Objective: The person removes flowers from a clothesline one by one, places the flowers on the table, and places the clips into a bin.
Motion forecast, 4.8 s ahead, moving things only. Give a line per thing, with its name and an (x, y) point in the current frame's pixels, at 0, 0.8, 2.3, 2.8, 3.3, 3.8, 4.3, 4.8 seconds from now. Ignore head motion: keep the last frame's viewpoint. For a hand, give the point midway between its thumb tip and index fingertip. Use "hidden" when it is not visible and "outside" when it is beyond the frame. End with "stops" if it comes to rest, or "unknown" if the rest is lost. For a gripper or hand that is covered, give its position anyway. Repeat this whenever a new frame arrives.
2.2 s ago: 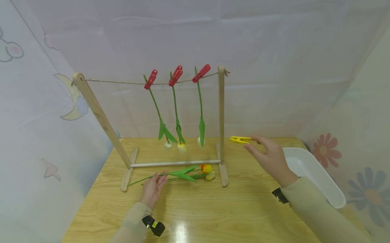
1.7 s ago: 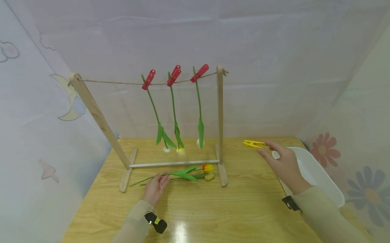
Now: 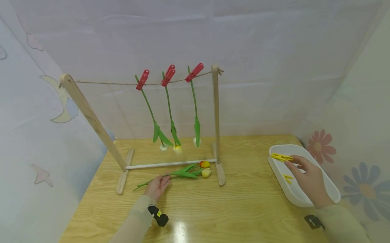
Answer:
yellow clothespin: (282, 157) (288, 166) (293, 183) (294, 189) (295, 195) stops
left hand: (164, 177) (164, 178) (160, 182) (159, 182) (156, 182) (149, 173) (144, 157) (146, 133)
right hand: (293, 161) (298, 169) (300, 186) unknown

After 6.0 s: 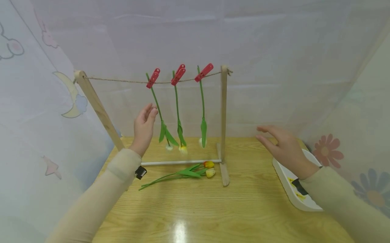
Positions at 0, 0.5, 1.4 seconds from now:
right hand: (262, 134) (249, 121) unknown

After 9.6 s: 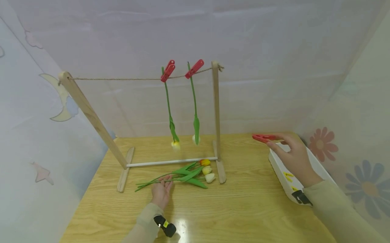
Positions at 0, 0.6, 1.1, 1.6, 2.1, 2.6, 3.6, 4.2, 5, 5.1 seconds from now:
red clothespin: (264, 138) (276, 144) (284, 148) (288, 151) (291, 157) (288, 161) (290, 172) stops
left hand: (165, 179) (164, 180) (166, 181) (170, 181) (167, 184) (165, 186) (163, 185) (158, 186) (150, 170) (150, 166)
right hand: (273, 140) (285, 147) (293, 150) (297, 153) (298, 160) (294, 165) (300, 176) (304, 169) (300, 160) (297, 160)

